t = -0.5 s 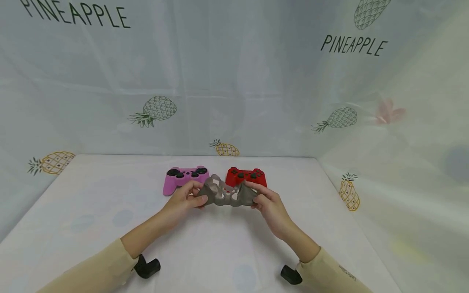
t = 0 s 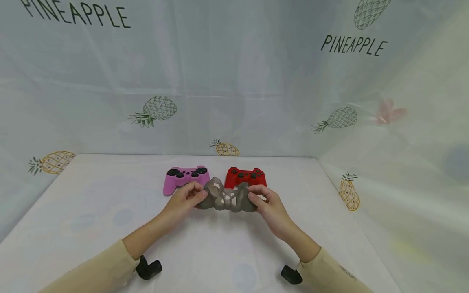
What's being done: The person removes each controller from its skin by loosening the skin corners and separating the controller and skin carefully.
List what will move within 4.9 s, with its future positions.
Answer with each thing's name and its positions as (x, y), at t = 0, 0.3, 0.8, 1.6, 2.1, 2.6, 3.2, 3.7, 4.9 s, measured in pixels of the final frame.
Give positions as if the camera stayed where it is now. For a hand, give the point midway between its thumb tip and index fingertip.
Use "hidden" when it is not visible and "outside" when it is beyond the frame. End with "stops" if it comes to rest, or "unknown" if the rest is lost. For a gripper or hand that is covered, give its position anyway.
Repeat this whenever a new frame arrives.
translucent gray controller skin: (226, 198) (225, 194) (224, 194) (246, 204) (274, 212) (278, 220) stops
left hand: (206, 195) (204, 193) (202, 192) (227, 208) (257, 213) (261, 219) (252, 208) (232, 184) (240, 185)
right hand: (249, 195) (249, 193) (249, 195) (270, 204) (295, 212) (299, 222) (295, 208) (271, 186) (266, 184)

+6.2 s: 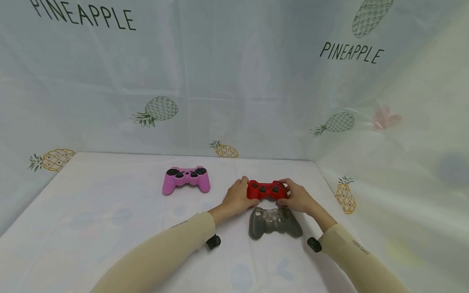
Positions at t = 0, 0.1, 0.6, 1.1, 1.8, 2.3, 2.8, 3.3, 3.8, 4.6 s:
left hand: (256, 195) (256, 195) (256, 195) (242, 191) (167, 166) (166, 170) (169, 175) stops
right hand: (280, 194) (280, 194) (280, 194) (279, 184) (212, 173) (204, 171) (201, 171) stops

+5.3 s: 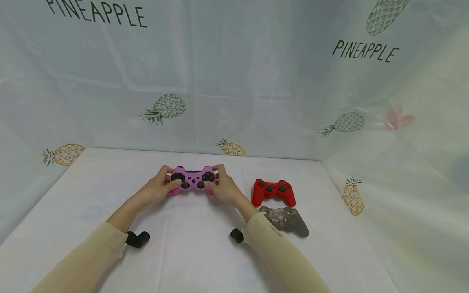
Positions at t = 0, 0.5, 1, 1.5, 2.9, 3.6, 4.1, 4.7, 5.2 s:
black game controller in pink skin: (193, 179) (193, 183) (210, 190) (220, 205) (212, 213) (207, 215) (207, 220) stops
left hand: (177, 179) (177, 182) (193, 189) (203, 203) (194, 212) (191, 215) (194, 220) stops
right hand: (208, 177) (208, 182) (226, 191) (237, 205) (227, 213) (223, 215) (218, 220) (218, 214) (221, 217)

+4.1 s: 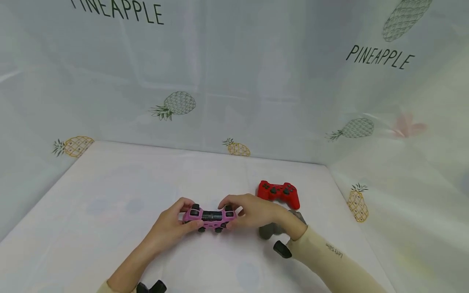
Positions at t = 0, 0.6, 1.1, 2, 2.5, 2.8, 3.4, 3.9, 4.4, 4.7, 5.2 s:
right hand: (223, 219) (223, 213) (226, 217) (224, 211) (227, 201) (230, 198) (236, 206) (231, 207) (229, 213) stops

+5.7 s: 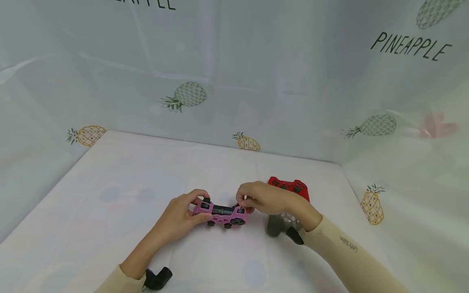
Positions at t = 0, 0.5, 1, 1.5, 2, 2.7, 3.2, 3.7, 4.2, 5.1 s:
right hand: (244, 210) (247, 210) (249, 214) (246, 213) (240, 210) (243, 212) (241, 212) (240, 213) (240, 210) (253, 216)

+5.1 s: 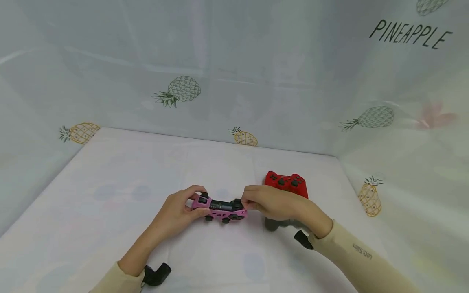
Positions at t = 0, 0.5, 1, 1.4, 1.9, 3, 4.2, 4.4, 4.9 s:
right hand: (250, 212) (244, 211) (245, 212) (245, 215) (250, 216) (251, 219) (223, 206) stops

